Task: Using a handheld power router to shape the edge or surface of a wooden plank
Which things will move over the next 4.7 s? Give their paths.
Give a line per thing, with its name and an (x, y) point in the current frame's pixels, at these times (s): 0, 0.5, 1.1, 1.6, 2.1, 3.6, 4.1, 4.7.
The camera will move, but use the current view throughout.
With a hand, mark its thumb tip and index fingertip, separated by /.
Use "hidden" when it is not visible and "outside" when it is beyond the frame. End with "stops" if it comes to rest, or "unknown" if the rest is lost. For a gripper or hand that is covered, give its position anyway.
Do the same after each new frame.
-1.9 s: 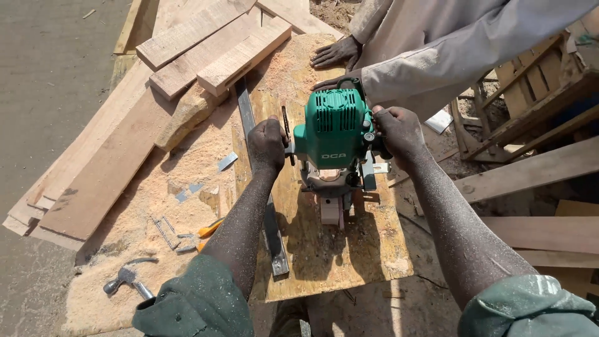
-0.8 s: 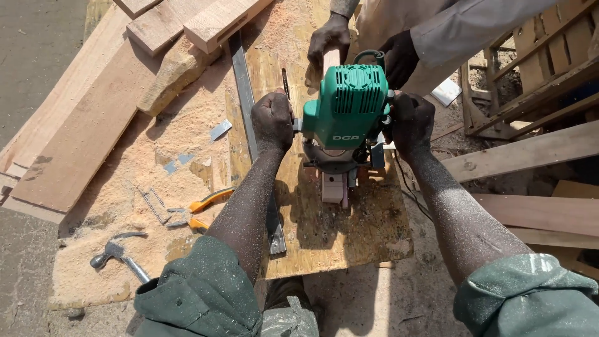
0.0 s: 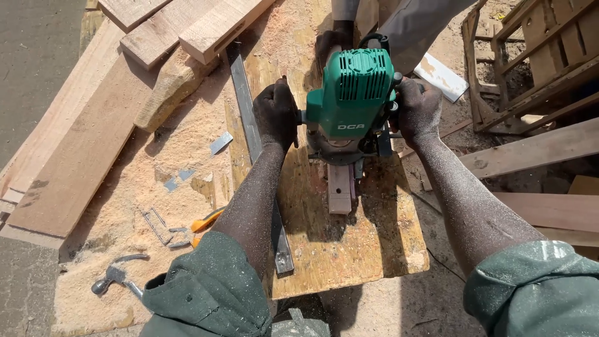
green power router: (351, 103) (352, 101) (359, 165) (356, 149) (353, 120) (357, 145) (353, 121) (358, 155)
left hand: (281, 83)/(292, 105) (280, 79)/(291, 100) (279, 137)/(291, 157) (278, 124)/(293, 142) (280, 97)/(284, 124) (283, 123)/(288, 146) (281, 103)/(284, 128) (277, 127)/(289, 148)
right hand: (396, 78)/(394, 100) (396, 77)/(393, 97) (412, 145)/(405, 164) (402, 128)/(398, 149) (401, 93)/(400, 121) (408, 121)/(406, 146) (404, 100)/(403, 120) (408, 130)/(406, 149)

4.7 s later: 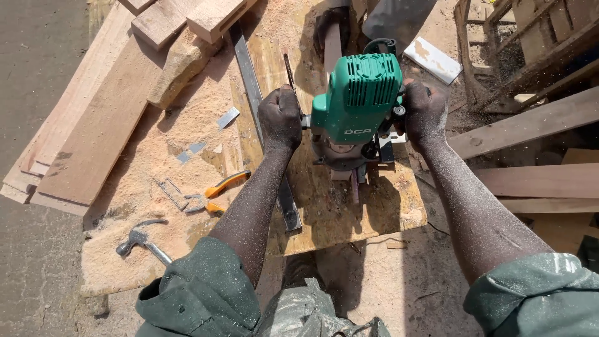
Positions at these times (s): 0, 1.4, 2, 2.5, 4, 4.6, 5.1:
green power router: (358, 108) (357, 98) (367, 116) (364, 129) (355, 82) (364, 125) (355, 103)
left hand: (283, 86)/(294, 106) (287, 82)/(301, 101) (292, 99)/(295, 123) (293, 108)/(292, 130) (290, 66)/(301, 86) (291, 106)/(303, 125) (288, 87)/(300, 105)
right hand: (401, 79)/(401, 99) (398, 76)/(398, 92) (416, 88)/(415, 112) (417, 100)/(411, 124) (403, 57)/(399, 77) (411, 100)/(407, 118) (400, 77)/(400, 96)

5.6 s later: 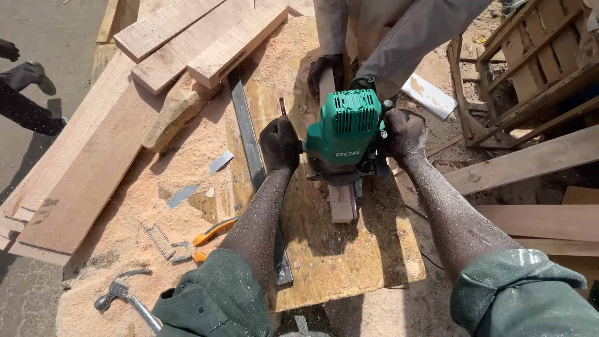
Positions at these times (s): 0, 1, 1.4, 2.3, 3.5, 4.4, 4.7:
green power router: (346, 134) (345, 123) (348, 119) (344, 135) (353, 185) (353, 188) (351, 189)
left hand: (282, 118)/(293, 135) (281, 107)/(293, 124) (284, 105)/(294, 122) (283, 117)/(294, 132) (281, 163)/(294, 182) stops
right hand: (388, 114)/(389, 127) (395, 102)/(393, 116) (392, 100)/(389, 117) (387, 116)/(386, 128) (405, 161)/(400, 179) (402, 169)/(397, 188) (400, 156)/(400, 173)

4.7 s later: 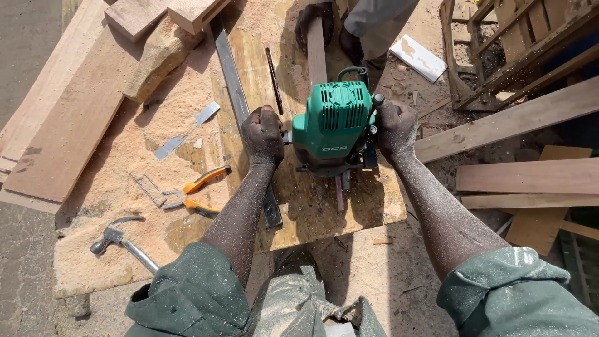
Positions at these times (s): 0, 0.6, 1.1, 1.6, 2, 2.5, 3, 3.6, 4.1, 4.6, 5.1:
green power router: (334, 126) (327, 72) (332, 55) (330, 81) (336, 123) (335, 116) (331, 114) (328, 68) (347, 64) (406, 190) (463, 265)
narrow wooden plank with routed slot: (317, 64) (317, 64) (317, 64) (317, 64) (317, 64) (317, 64) (317, 64) (317, 64) (317, 64) (330, 81) (350, 79)
left hand: (265, 101)/(279, 122) (264, 50)/(276, 69) (261, 37)/(272, 58) (265, 61)/(278, 82) (263, 100)/(277, 122) (264, 94)/(278, 116) (264, 90)/(279, 110) (267, 49)/(279, 70) (274, 32)/(286, 51) (332, 71)/(333, 74) (355, 87)/(337, 72)
right hand: (381, 94)/(381, 112) (371, 49)/(371, 65) (374, 34)/(372, 48) (376, 54)/(371, 71) (386, 96)/(381, 113) (383, 92)/(377, 107) (375, 84)/(377, 103) (369, 48)/(371, 66) (391, 58)/(393, 68) (457, 205)/(459, 210) (517, 293)/(526, 305)

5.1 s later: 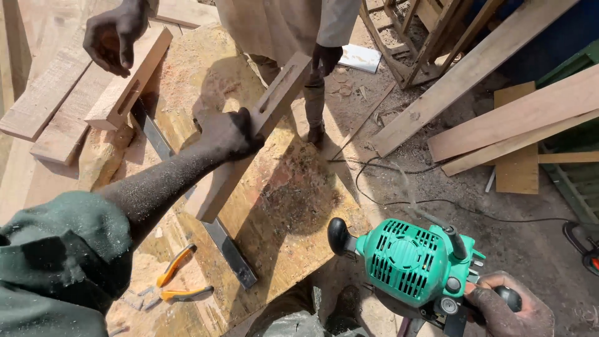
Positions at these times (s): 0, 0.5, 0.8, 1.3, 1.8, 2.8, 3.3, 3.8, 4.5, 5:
green power router: (412, 270) (342, 182) (229, 126) (230, 110) (211, 119) (232, 132) (230, 114) (224, 97) (211, 78) (219, 88)
narrow wooden plank with routed slot: (251, 136) (254, 198) stops
left hand: (262, 137)/(243, 130) (221, 156)/(244, 166) (126, 126)/(176, 134) (156, 111)/(179, 127) (150, 124)/(166, 133) (173, 132)/(190, 144) (173, 113)/(188, 124) (171, 99)/(185, 109) (157, 82)/(169, 96) (165, 91)/(180, 101)
right hand: (464, 282)/(475, 291) (399, 186)/(399, 189) (283, 117)/(291, 120) (261, 91)/(261, 98) (249, 88)/(258, 108) (265, 105)/(275, 122) (264, 86)/(273, 101) (251, 73)/(259, 88) (237, 53)/(248, 74) (246, 64)/(255, 80)

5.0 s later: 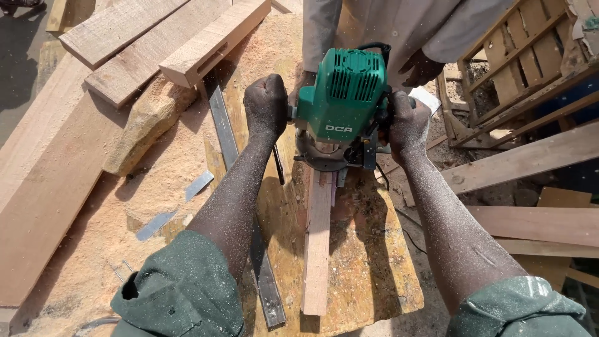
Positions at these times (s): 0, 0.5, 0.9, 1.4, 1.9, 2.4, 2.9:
green power router: (341, 105) (331, 159) (331, 163) (328, 129) (333, 100) (340, 154) (377, 223)
left hand: (276, 82)/(284, 98) (259, 130)/(271, 148) (260, 136)/(270, 153) (269, 107)/(278, 124) (270, 77)/(278, 96) (267, 124)/(277, 141) (276, 212)/(278, 208)
right hand: (389, 93)/(389, 113) (387, 139)/(387, 164) (386, 143)/(385, 166) (381, 114)/(382, 132) (379, 87)/(385, 107) (389, 143)/(393, 155) (425, 240)/(426, 248)

